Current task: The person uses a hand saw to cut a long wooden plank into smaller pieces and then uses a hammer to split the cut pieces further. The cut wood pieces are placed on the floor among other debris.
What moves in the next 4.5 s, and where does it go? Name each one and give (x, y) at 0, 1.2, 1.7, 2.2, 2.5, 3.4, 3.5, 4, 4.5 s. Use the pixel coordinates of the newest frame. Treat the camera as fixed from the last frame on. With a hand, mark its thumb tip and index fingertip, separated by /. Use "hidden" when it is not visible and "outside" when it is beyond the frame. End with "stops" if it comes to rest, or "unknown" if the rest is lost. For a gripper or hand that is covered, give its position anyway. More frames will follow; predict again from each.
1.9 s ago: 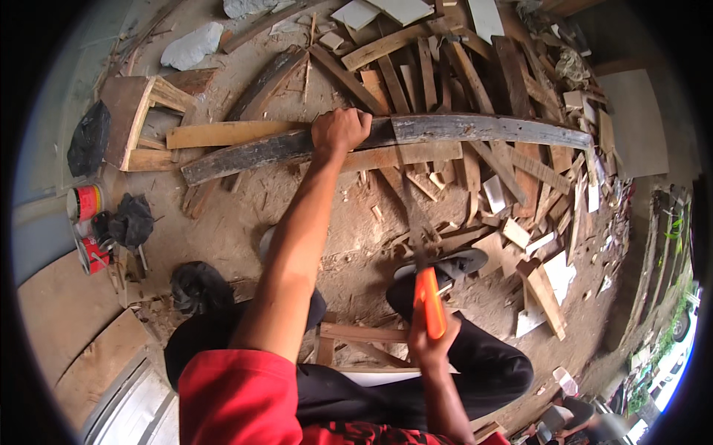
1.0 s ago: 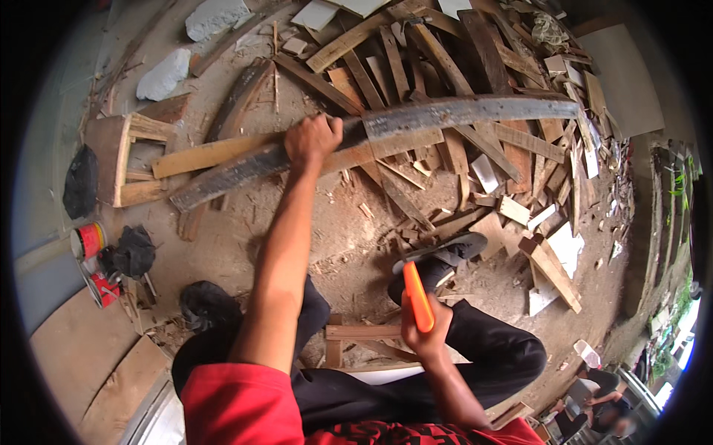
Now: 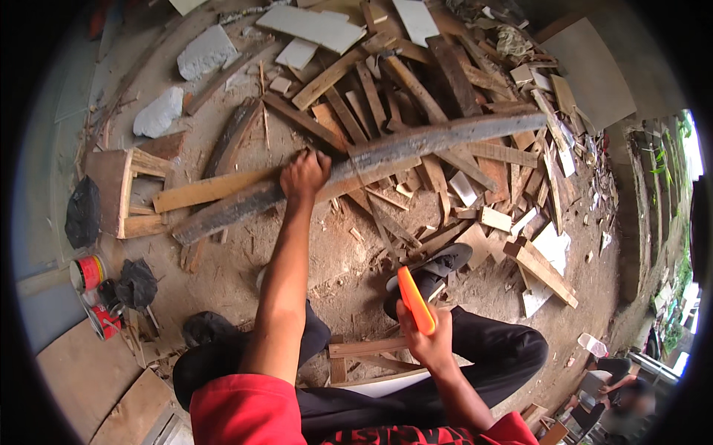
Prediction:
hand saw with orange handle: (400, 267) (421, 312) (433, 319) (421, 290) (399, 253) (441, 268) (443, 275) (403, 291) (394, 275)
long weathered wooden plank: (348, 167) (354, 187) (360, 183) (376, 190) (369, 206) (363, 185) (356, 174) (351, 172) (363, 167)
left hand: (322, 156)/(314, 159) (346, 223)/(330, 192) (340, 211)/(328, 178) (359, 212)/(345, 182) (364, 223)/(351, 192) (330, 208)/(331, 176) (328, 191)/(329, 163) (326, 186)/(319, 159) (347, 200)/(334, 158)
right hand: (400, 309)/(407, 320) (415, 339)/(416, 346) (424, 347)/(423, 355) (420, 345)/(426, 350) (409, 309)/(410, 313) (434, 303)/(435, 314) (433, 312)/(432, 322) (397, 322)/(408, 331) (398, 308)/(393, 312)

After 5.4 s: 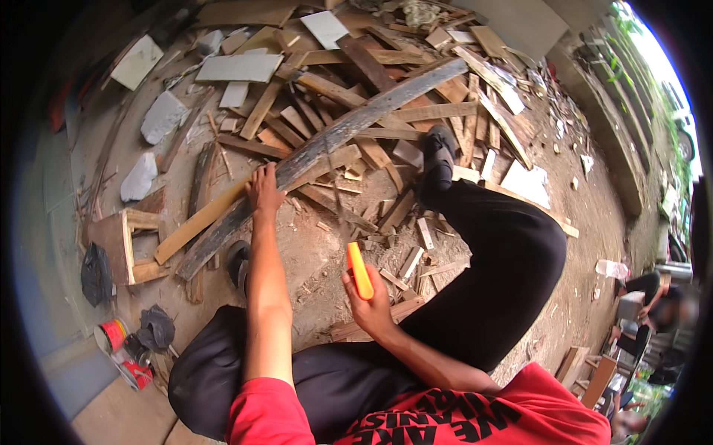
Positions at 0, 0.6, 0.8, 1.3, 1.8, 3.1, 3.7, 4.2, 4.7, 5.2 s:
hand saw with orange handle: (350, 243) (351, 231) (352, 227) (347, 233) (345, 230) (343, 213) (330, 203) (334, 204) (330, 199) (347, 221)
long weathered wooden plank: (306, 158) (287, 162) (288, 161) (279, 156) (280, 151) (297, 163) (294, 162) (294, 161) (288, 158) (288, 160)
left hand: (283, 191)/(273, 164) (293, 180)/(269, 157) (295, 177)/(270, 157) (289, 171)/(270, 158) (288, 164)/(269, 153) (275, 159)/(280, 172) (273, 159)/(275, 170) (274, 163)/(276, 170) (273, 156)/(270, 164) (272, 156)/(273, 166)
right hand: (344, 278)/(349, 273) (361, 266)/(368, 262) (363, 261)/(371, 260) (359, 267)/(365, 266) (359, 265)/(364, 265) (355, 238)/(370, 240) (345, 229)/(355, 231) (343, 224)/(355, 228) (341, 219)/(356, 226) (354, 244)/(368, 247)

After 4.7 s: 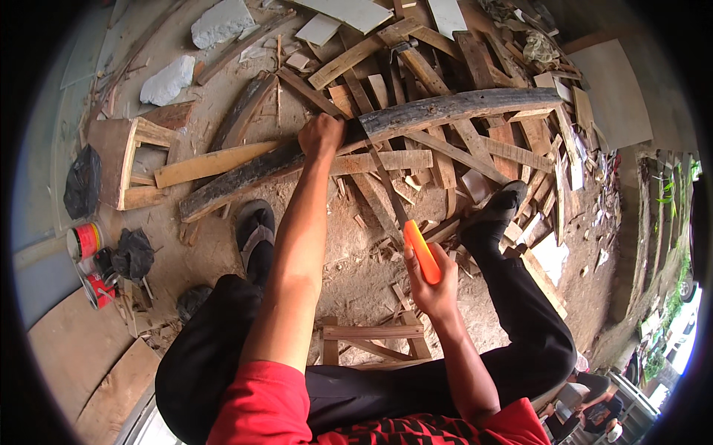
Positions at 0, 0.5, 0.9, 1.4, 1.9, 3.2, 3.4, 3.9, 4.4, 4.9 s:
hand saw with orange handle: (403, 219) (411, 252) (414, 238) (393, 212) (378, 229) (443, 299) (432, 298) (435, 293) (445, 295) (414, 278)
long weathered wooden plank: (354, 131) (354, 133) (351, 131) (351, 137) (351, 130) (362, 156) (364, 161) (375, 162) (304, 82) (296, 115)
left hand: (340, 122)/(331, 128) (338, 122)/(333, 131) (335, 118)/(331, 129) (336, 124)/(332, 136) (331, 118)/(326, 127) (328, 157)/(348, 131) (326, 167)/(341, 139) (342, 172)/(337, 145) (287, 96)/(292, 65) (245, 126)/(246, 101)
right hand: (407, 249)/(417, 260) (410, 282)/(421, 288) (419, 278)/(428, 284) (396, 241)/(407, 246) (378, 274)/(386, 272) (424, 329)/(424, 328) (413, 328)/(420, 323) (415, 323)/(418, 318) (435, 332)/(433, 324) (406, 320)/(410, 315)

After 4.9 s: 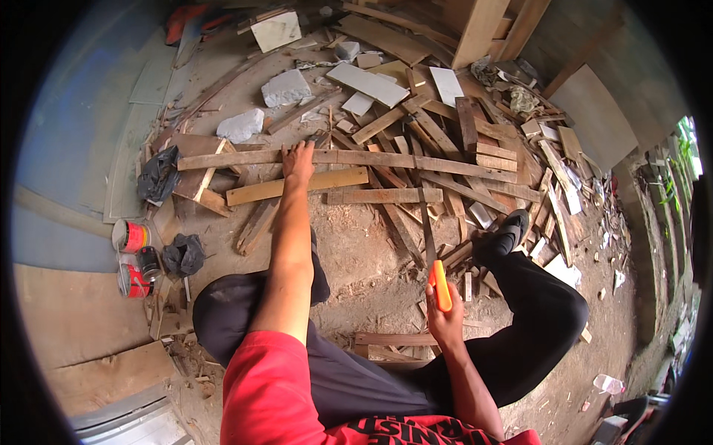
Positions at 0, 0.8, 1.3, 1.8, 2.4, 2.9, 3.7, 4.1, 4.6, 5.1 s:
hand saw with orange handle: (431, 254) (380, 231) (363, 224) (367, 218) (374, 196) (379, 193) (359, 232) (365, 174) (386, 204) (323, 280)
wooden chair with white seat: (396, 349) (396, 349) (396, 349) (396, 349) (396, 349) (396, 349) (396, 349) (396, 349) (396, 349) (374, 440)
left hand: (307, 163)/(310, 145) (311, 182)/(297, 163) (294, 203)/(279, 183) (322, 205)/(317, 201) (379, 306)/(375, 301) (374, 370)/(368, 357) (330, 197)/(327, 193) (329, 158)/(350, 195) (357, 258)/(361, 261) (284, 295)/(292, 292)
right hand: (428, 289)/(431, 289) (387, 264)/(388, 268) (359, 256)/(360, 261) (361, 254)/(365, 258) (364, 232)/(372, 231) (370, 229)/(377, 224) (346, 259)/(357, 252) (329, 214)/(355, 207) (300, 308)/(352, 271) (381, 437)/outside

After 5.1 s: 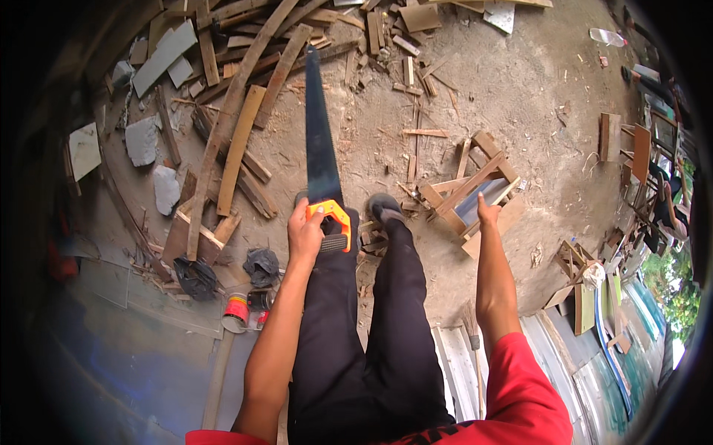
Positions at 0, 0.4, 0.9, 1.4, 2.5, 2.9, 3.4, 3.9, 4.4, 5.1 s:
hand saw with orange handle: (322, 172) (305, 210) (321, 204) (355, 210) (355, 312) (360, 319) (400, 319) (413, 308) (381, 299) (284, 324)
wooden chair with white seat: (477, 198) (460, 188) (430, 158) (420, 146) (409, 187) (416, 182) (430, 191) (431, 180) (351, 171) (351, 171)
left hand: (321, 209)/(321, 201) (316, 240)/(315, 239) (332, 230)/(331, 230) (363, 236)/(358, 249) (381, 328)/(388, 330) (385, 333)/(391, 335) (422, 331)/(429, 332) (433, 323)/(438, 322) (400, 317)/(404, 317) (275, 344)/(281, 324)
right hand: (477, 193)/(496, 204) (468, 199)/(480, 198) (437, 179)/(431, 177) (478, 183)/(491, 183) (456, 264)/(458, 254) (463, 265)/(464, 256) (471, 271)/(471, 258) (482, 252)/(482, 246) (456, 292)/(462, 280) (315, 347)/(327, 338)

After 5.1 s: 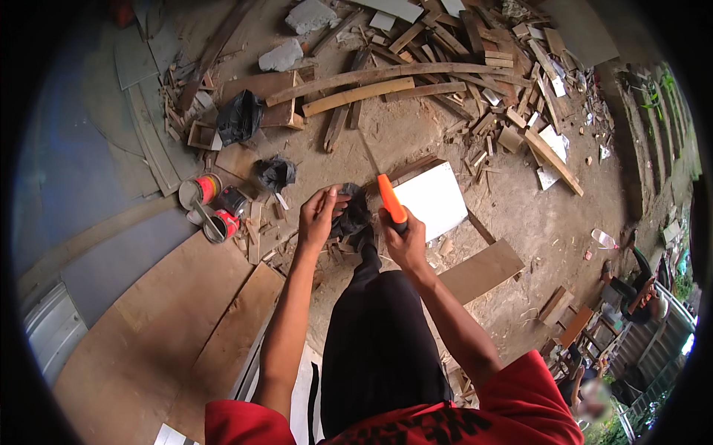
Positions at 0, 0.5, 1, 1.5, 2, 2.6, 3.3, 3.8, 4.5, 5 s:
hand saw with orange handle: (380, 176) (459, 102) (439, 66) (413, 52) (420, 66) (426, 97) (429, 102) (429, 106) (423, 96) (418, 84)
left hand: (332, 190)/(341, 187) (343, 176)/(343, 174) (388, 97)/(375, 72) (378, 85)/(379, 73) (383, 85)/(376, 73) (377, 77)/(372, 71) (373, 75)/(368, 68) (381, 76)/(374, 69) (378, 75)/(373, 69) (383, 78)/(373, 70)
right hand: (382, 210)/(385, 217) (480, 138)/(477, 149) (450, 81)/(450, 91) (430, 59)/(432, 74) (435, 82)/(432, 95) (431, 110)/(430, 125) (433, 117)/(433, 133) (434, 123)/(434, 136) (430, 116)/(429, 125) (422, 100)/(422, 107)

